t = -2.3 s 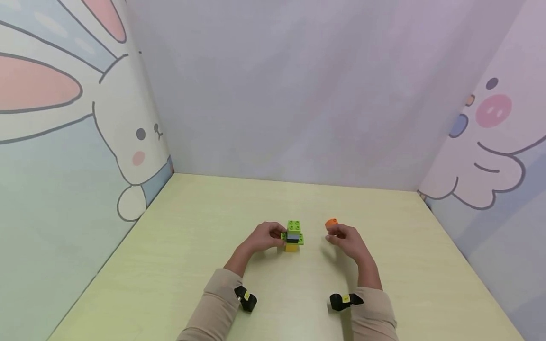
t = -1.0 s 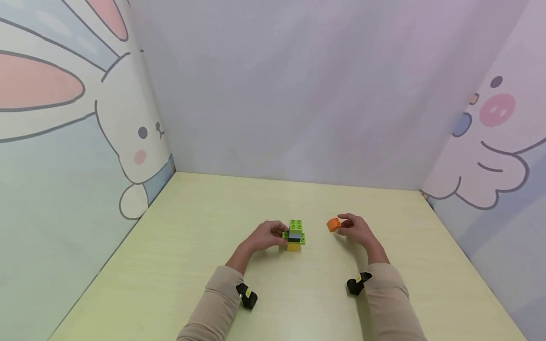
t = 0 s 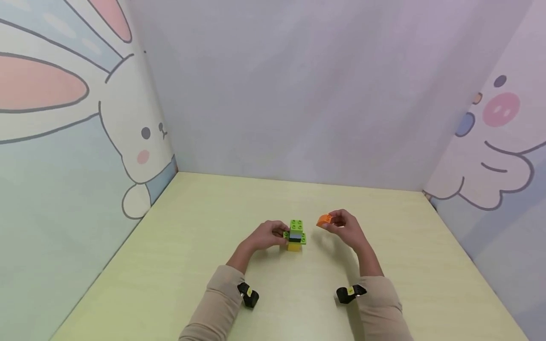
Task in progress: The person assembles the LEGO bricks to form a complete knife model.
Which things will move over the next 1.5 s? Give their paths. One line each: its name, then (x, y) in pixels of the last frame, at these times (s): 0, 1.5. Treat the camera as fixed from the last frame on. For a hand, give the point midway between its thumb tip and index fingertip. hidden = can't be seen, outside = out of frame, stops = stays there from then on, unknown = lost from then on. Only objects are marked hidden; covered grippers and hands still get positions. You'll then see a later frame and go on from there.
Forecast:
orange curved brick: (324, 221) (300, 219)
right hand: (328, 223) (301, 221)

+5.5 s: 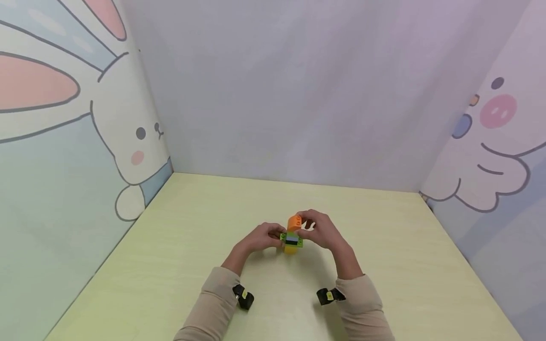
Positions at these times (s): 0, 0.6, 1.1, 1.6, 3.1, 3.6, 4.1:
lime green square brick: (293, 233) (293, 229) (293, 219) (294, 215) (293, 209) stops
orange curved brick: (294, 224) (296, 219) (295, 210) (296, 206) (293, 201) (293, 204) (292, 206)
stack of yellow, green, black and blue bricks: (291, 243) (291, 241) (292, 233) (292, 231) (291, 225) stops
left hand: (286, 241) (286, 240) (287, 229) stops
right hand: (296, 227) (297, 223) (298, 213) (298, 212) (297, 212) (295, 212) (294, 216)

